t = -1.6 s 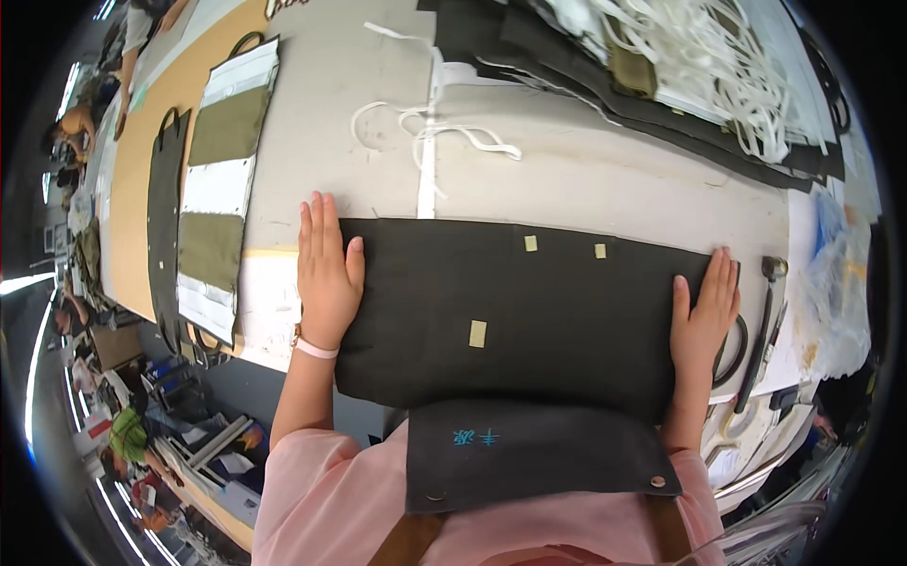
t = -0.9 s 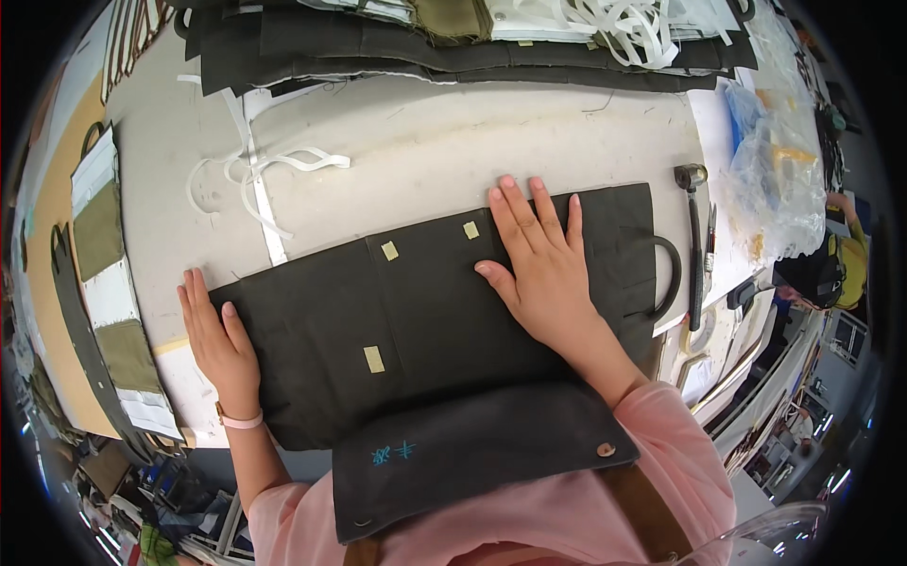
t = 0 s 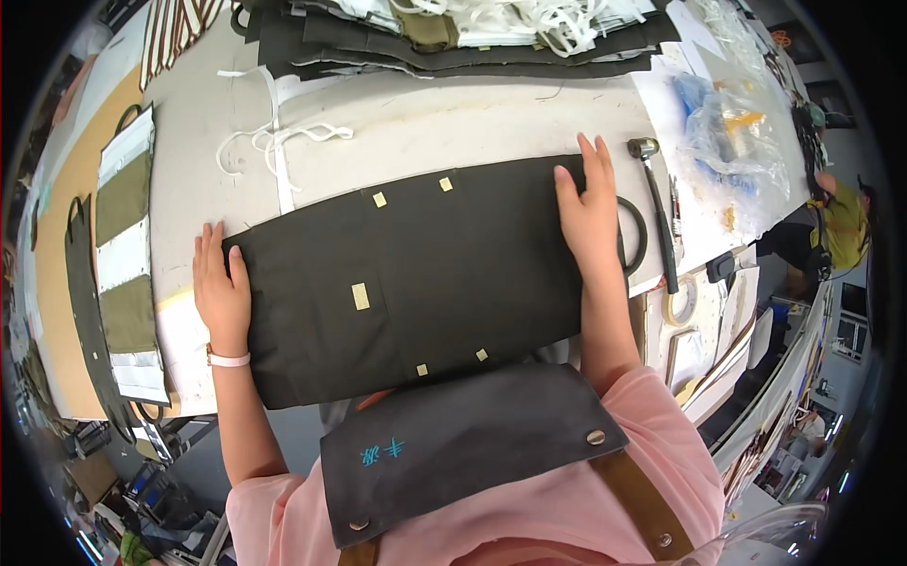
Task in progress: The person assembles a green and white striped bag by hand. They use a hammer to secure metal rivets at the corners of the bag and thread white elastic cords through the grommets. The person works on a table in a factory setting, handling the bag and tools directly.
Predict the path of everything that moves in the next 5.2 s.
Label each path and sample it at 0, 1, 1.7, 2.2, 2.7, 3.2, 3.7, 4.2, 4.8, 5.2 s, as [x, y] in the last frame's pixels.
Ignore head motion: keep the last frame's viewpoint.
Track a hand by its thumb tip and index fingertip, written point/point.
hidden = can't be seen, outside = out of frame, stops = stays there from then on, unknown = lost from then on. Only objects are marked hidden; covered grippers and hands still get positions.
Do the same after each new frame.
black bag panel with green and white striped lining: [408, 283] [413, 285] [69, 333] [116, 361] [83, 316] [71, 336] stops
black bag panel with green and white striped lining: [123, 256] [123, 256] [123, 256] [123, 256] [123, 256] [128, 287] [203, 494] [396, 260] [400, 268] [400, 268]
left hand: [232, 250]/[219, 224] [220, 356]/[218, 332] [114, 508]/[106, 502] [108, 485]/[104, 484] [124, 415]/[107, 418] [112, 460]/[90, 426] outside [181, 333]/[175, 301] [297, 193]/[308, 146] [261, 176]/[260, 158]
right hand: [558, 171]/[580, 136] [631, 187]/[633, 173] outside unknown

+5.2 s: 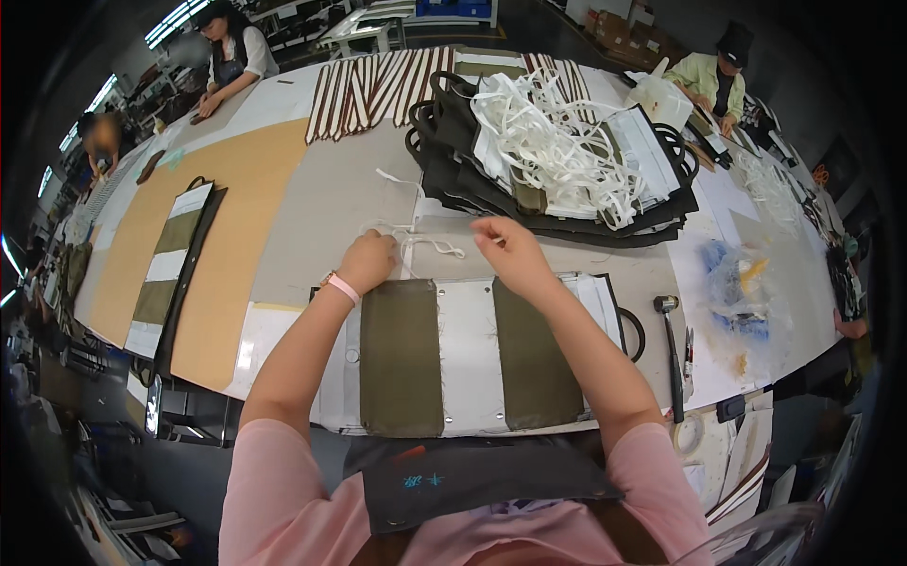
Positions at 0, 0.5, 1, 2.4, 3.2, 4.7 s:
white tape strip: [422, 242] [429, 233] [479, 259] [456, 358] [445, 345] [445, 345]
tangled bundle of white strips: [553, 144] [553, 144] [553, 144] [553, 144] [641, 112] [670, 305]
left hand: [388, 258]/[392, 246] [423, 252]/[422, 241] [391, 263]/[392, 257] [344, 362]/[347, 361] [349, 367]/[353, 349] [566, 251]/[577, 254]
right hand: [477, 241]/[473, 226] [455, 249]/[457, 241] [568, 244]/[567, 233] [610, 269]/[603, 265] [689, 125]/[685, 108] [720, 361]/[712, 339]

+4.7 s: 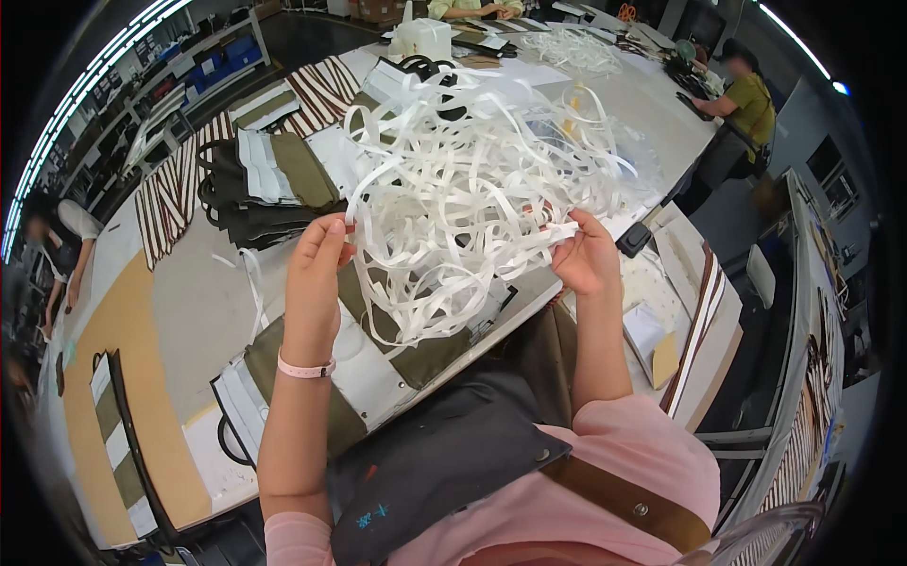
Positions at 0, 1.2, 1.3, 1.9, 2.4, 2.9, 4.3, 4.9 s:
white tape strip: [343, 357] [343, 357] [343, 357] [343, 357] [343, 357] [343, 357] [343, 357] [299, 398]
tangled bundle of white strips: [468, 198] [454, 236] [453, 239] [468, 230] [474, 232] [462, 191] [582, 81] [572, 82]
left hand: [335, 223]/[351, 218] [420, 288]/[425, 283] [404, 292]/[410, 287] [183, 500]/[184, 498] [212, 475]/[194, 459] [325, 420]/[311, 400] [326, 427]/[314, 407] [239, 432]/[241, 429]
right hand: [571, 209]/[550, 197] [558, 223]/[538, 220] [558, 222]/[538, 218] [576, 223]/[559, 215] [576, 222]/[557, 212] [562, 188]/[545, 179] [618, 84]/[625, 95] [461, 249]/[463, 229]

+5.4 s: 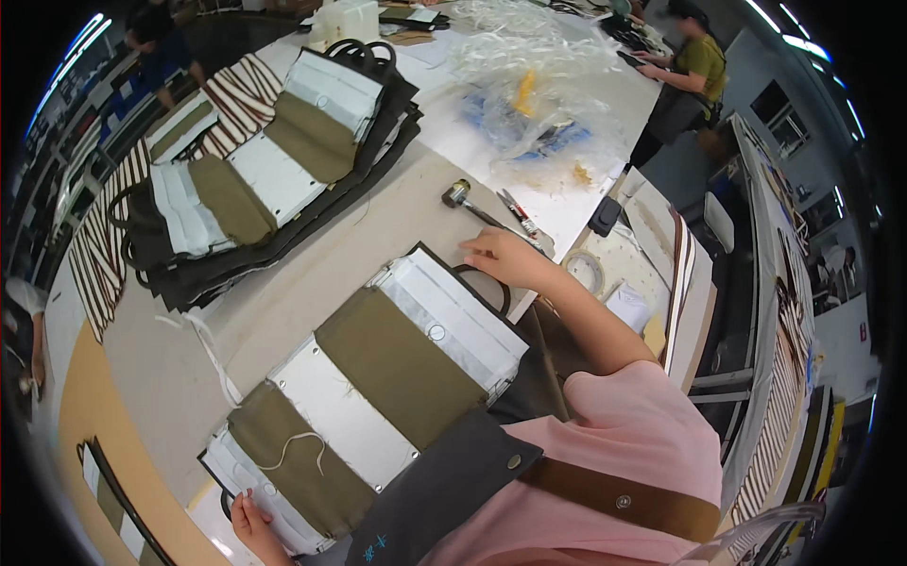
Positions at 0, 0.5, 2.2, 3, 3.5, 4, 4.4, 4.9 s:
white tape strip: [288, 446] [273, 453] [235, 436] [193, 402] [276, 362] [296, 409] [251, 428] [234, 425]
white tape strip: [206, 344] [206, 344] [206, 344] [174, 422] [226, 411] [227, 405] [174, 314] [170, 328]
left hand: [238, 498]/[239, 490] [249, 484]/[250, 462] [271, 468]/[238, 438] [270, 465]/[236, 437] [268, 464]/[234, 437] [245, 447]/[241, 428] [169, 404]/[156, 379] [249, 471]/[230, 447]
right hand: [468, 262]/[463, 249] [401, 270]/[387, 259] [229, 426]/[230, 428] [191, 402]/[195, 400] [199, 360]/[204, 365] [249, 417]/[252, 426] [239, 428]/[247, 429] [231, 428]/[241, 421]

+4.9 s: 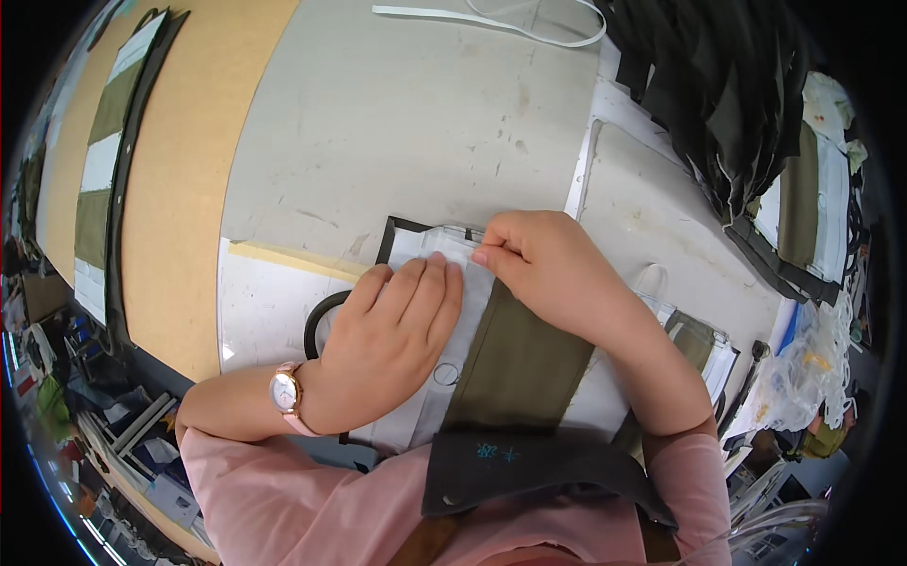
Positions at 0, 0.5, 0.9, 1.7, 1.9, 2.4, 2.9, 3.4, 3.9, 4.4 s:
white tape strip: [489, 255] [474, 250] [511, 262] [555, 258] [546, 275] [543, 273] [536, 273] [533, 272] [546, 278] [580, 304]
left hand: [428, 320]/[447, 270] [442, 312]/[454, 261] [455, 312]/[455, 269] [427, 311]/[455, 255] [427, 310]/[455, 255] [434, 307]/[471, 254] [443, 314]/[496, 262] [477, 339]/[502, 262] [472, 325]/[506, 264] [478, 324]/[516, 267]
right hand: [477, 250]/[500, 259] [474, 246]/[500, 253] [550, 283]/[532, 271] [596, 288]/[574, 262] [589, 308]/[563, 283] [584, 308]/[558, 280] [575, 308]/[553, 282] [569, 310]/[553, 282] [582, 320]/[566, 288] [599, 323]/[595, 301]

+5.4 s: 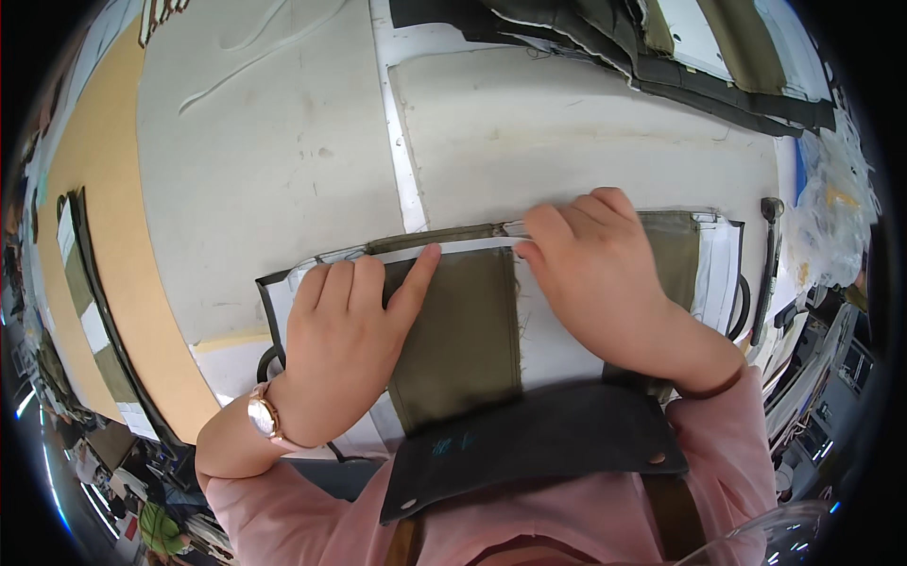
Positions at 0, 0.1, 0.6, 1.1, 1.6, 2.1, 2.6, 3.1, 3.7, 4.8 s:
white tape strip: [510, 242] [547, 256] [547, 236] [539, 236] [561, 235] [570, 233] [571, 234] [595, 231] [594, 230] [666, 224]
left hand: [389, 314]/[422, 252] [408, 313]/[427, 253] [432, 308]/[470, 248] [441, 303]/[497, 250] [458, 285]/[514, 238] [478, 274]/[538, 242] [500, 297]/[563, 240] [570, 302]/[626, 243] [567, 302]/[628, 236] [623, 250]/[657, 228]
right hand: [537, 247]/[546, 250] [579, 261]/[594, 266] [574, 233]/[588, 238] [566, 233]/[582, 239] [615, 248]/[627, 252] [633, 226]/[646, 231] [631, 228]/[644, 230] [635, 231]/[652, 235] [670, 224]/[678, 235] [700, 235]/[707, 238]

